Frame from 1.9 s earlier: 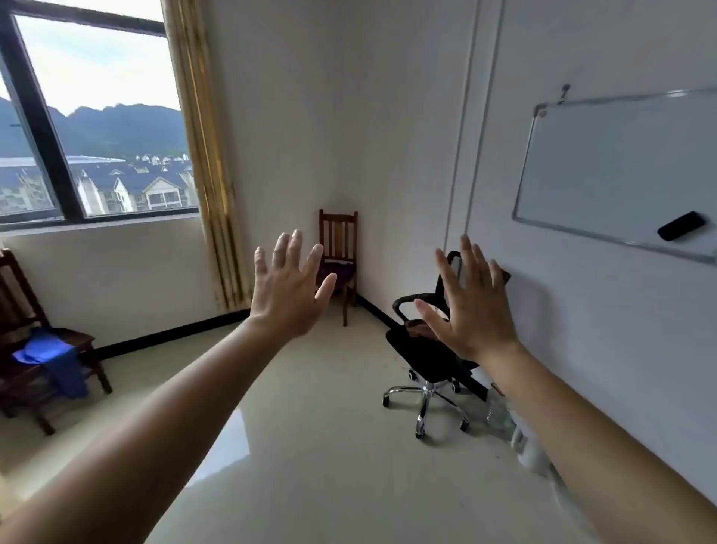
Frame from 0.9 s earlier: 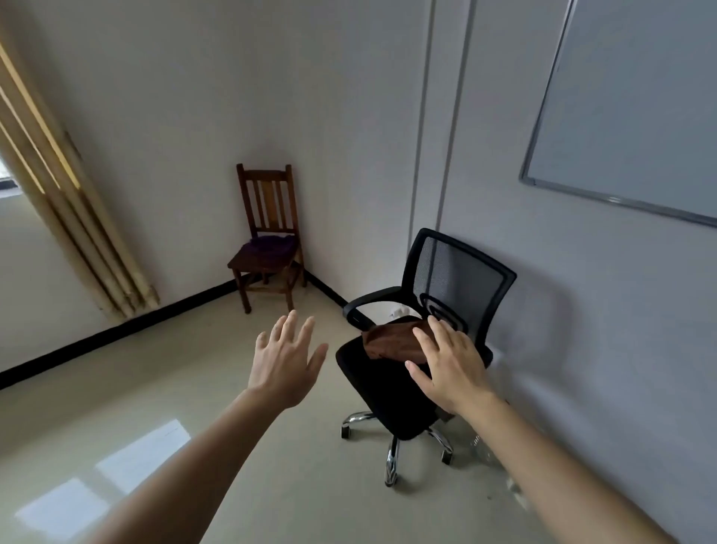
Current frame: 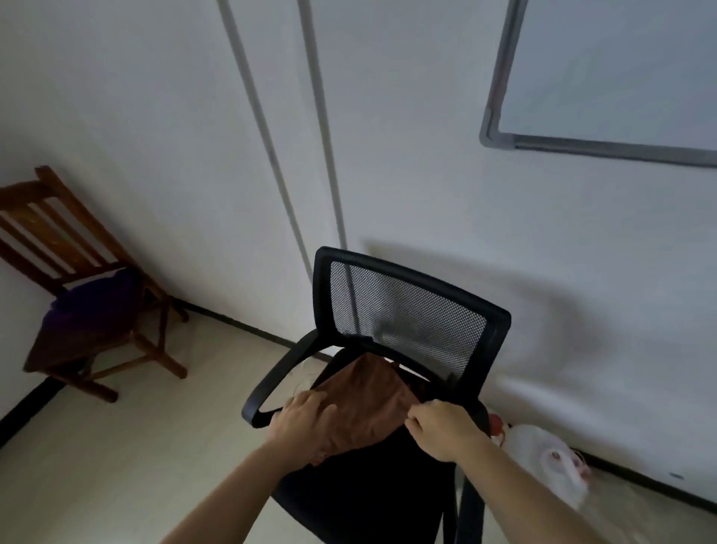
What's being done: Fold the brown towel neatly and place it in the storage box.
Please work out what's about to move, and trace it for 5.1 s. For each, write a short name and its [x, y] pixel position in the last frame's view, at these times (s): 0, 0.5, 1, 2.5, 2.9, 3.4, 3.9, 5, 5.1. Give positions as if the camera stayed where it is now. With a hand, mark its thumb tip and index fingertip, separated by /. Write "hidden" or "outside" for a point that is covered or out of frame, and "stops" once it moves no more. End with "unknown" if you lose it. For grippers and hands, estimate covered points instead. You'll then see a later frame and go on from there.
brown towel: [363, 404] [363, 404] [361, 415] outside [241, 543] outside outside [273, 460] [274, 451]
left hand: [334, 404]/[329, 392] [365, 376]/[357, 356] [359, 379]/[357, 377] [177, 426]/[204, 422] [228, 429]/[230, 431] [257, 478]/[277, 409] [282, 445]/[306, 444] [230, 378]/[229, 395] [242, 361]/[245, 383]
right hand: [405, 414]/[415, 421] [398, 401]/[412, 390] [403, 410]/[411, 409] outside outside [325, 482]/[325, 467] [339, 526]/[366, 470] [386, 425]/[385, 425] [386, 426]/[380, 432]

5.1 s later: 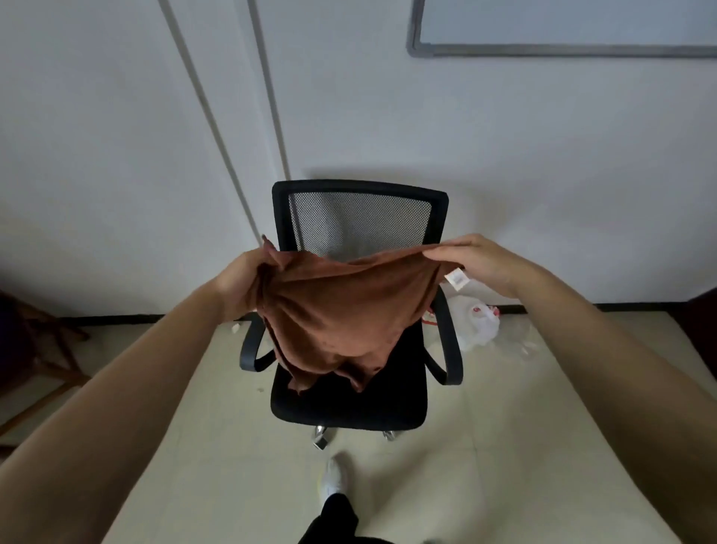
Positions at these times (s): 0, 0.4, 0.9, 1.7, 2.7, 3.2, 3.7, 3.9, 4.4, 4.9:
brown towel: [345, 312] [347, 269] [360, 272] [362, 438] [336, 153] [337, 215] [344, 299] [359, 413] [351, 435] [346, 367]
left hand: [285, 266]/[302, 275] [267, 200]/[279, 197] [244, 230]/[263, 215] [270, 490]/[274, 508] [171, 23]/[161, 48] [237, 124]/[257, 116] [187, 237]/[214, 249] [235, 398]/[245, 420] [275, 475]/[280, 488] [280, 342]/[283, 340]
right hand: [425, 254]/[419, 264] [425, 201]/[422, 204] [453, 225]/[445, 227] [435, 486]/[436, 500] [482, 12]/[476, 29] [436, 115]/[431, 118] [483, 232]/[470, 231] [466, 385]/[463, 392] [429, 465]/[425, 463] [390, 329]/[391, 328]

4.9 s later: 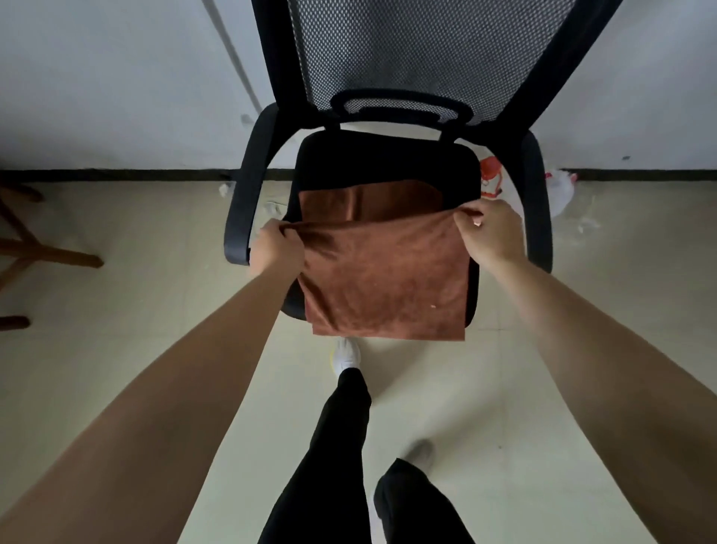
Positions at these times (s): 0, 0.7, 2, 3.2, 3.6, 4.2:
brown towel: [383, 267] [377, 252] [380, 269] [381, 271] [382, 271] [334, 272]
left hand: [282, 229]/[287, 224] [294, 195]/[295, 187] [308, 310]/[311, 302] [391, 299]/[374, 246] [380, 282]/[360, 245] [261, 290]/[266, 281]
right hand: [457, 212]/[456, 209] [427, 182]/[433, 177] [460, 279]/[458, 275] [427, 263]/[452, 252] [433, 258]/[435, 252] [320, 292]/[315, 287]

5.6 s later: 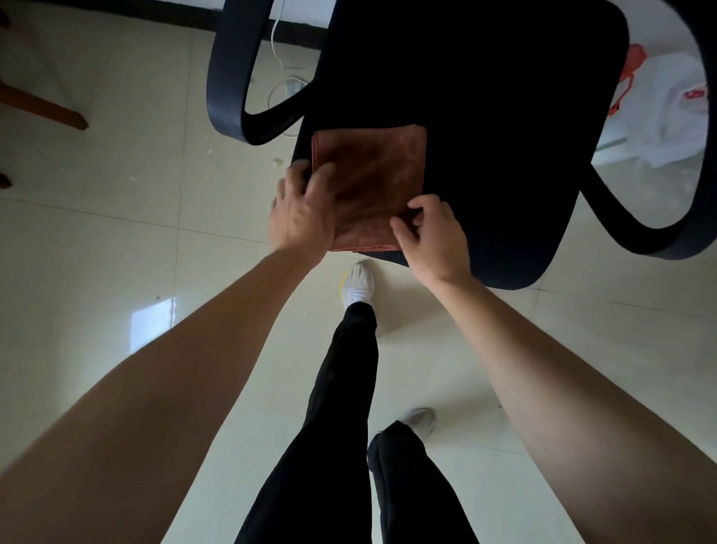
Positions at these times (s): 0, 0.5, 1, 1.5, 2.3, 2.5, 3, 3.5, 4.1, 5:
brown towel: [369, 188] [375, 187] [369, 186] [419, 232] hidden hidden hidden outside outside outside
left hand: [324, 202]/[325, 164] [404, 178]/[417, 145] [315, 159]/[295, 168] [329, 172]/[328, 189] unknown
right hand: [401, 218]/[411, 205] [411, 238]/[416, 233] [402, 179]/[418, 183] [454, 227]/[448, 223] unknown

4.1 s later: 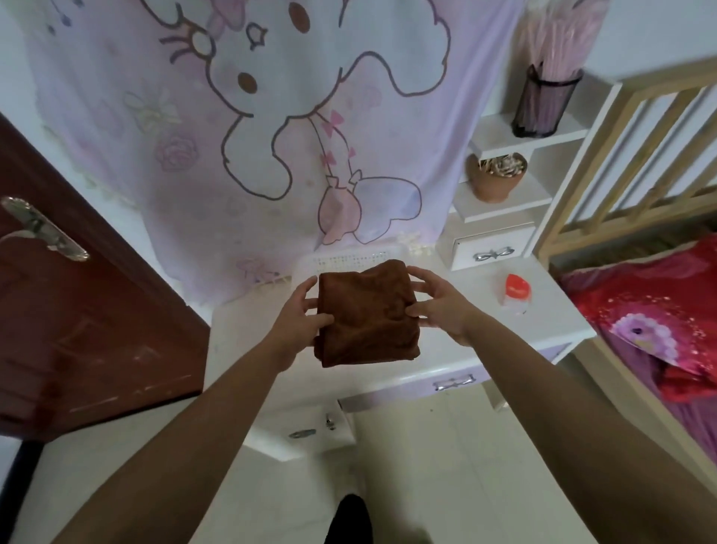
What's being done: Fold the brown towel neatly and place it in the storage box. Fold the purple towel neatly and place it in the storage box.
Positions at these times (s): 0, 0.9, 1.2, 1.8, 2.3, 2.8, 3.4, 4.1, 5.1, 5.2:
brown towel: [366, 315] [347, 276] [347, 275] [347, 275] [347, 275] hidden hidden hidden hidden hidden
left hand: [332, 318]/[318, 278] [342, 289]/[342, 271] [337, 317]/[343, 281] [340, 299]/[346, 265] [531, 282]/[537, 248] unknown
right hand: [411, 316]/[399, 272] [370, 280]/[373, 275] [373, 319]/[366, 286] [369, 294]/[371, 259] [624, 332]/[670, 280] unknown

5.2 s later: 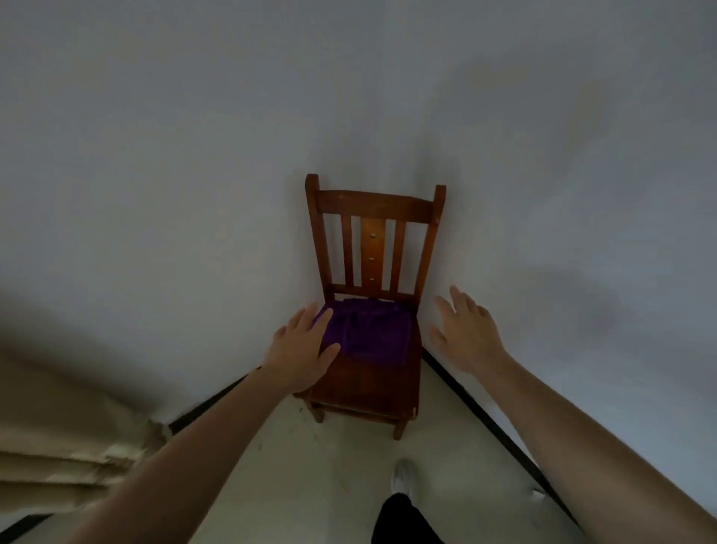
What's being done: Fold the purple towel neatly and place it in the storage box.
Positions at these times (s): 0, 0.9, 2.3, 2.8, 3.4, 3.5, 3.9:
purple towel: [367, 330] [367, 330] [356, 344] [348, 286] [345, 244] [337, 247] [293, 285]
left hand: [339, 340]/[328, 304] [332, 332]/[332, 314] [311, 312]/[309, 314] [348, 252]/[344, 248] [323, 136]/[314, 137] [314, 126]/[304, 126] [240, 123]/[230, 125]
right hand: [430, 324]/[440, 295] [368, 341]/[378, 331] [387, 314]/[389, 308] [325, 313]/[359, 298] [325, 253]/[375, 229] [313, 252]/[366, 229] [290, 276]/[320, 260]

